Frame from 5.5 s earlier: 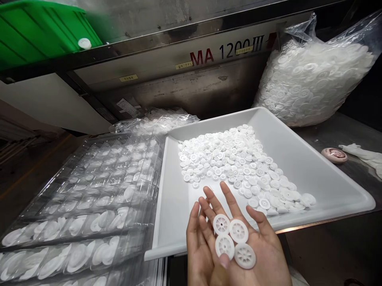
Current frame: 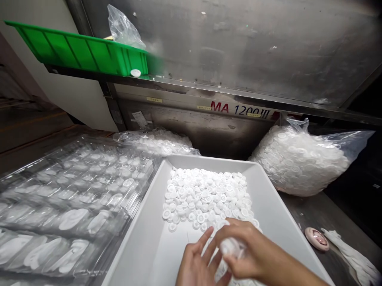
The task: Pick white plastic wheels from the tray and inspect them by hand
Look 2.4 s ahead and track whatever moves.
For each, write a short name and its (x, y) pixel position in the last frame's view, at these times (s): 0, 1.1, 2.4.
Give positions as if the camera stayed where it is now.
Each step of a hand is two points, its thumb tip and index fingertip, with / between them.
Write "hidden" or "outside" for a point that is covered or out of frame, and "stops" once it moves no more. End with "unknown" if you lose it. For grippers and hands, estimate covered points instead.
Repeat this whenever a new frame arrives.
handful of white plastic wheels: (232, 248) (208, 261) (207, 261)
left hand: (210, 238)/(214, 228) (203, 232)/(206, 228) (201, 235)/(203, 228)
right hand: (225, 259)/(216, 254) (213, 240)/(205, 218) (219, 230)/(220, 233)

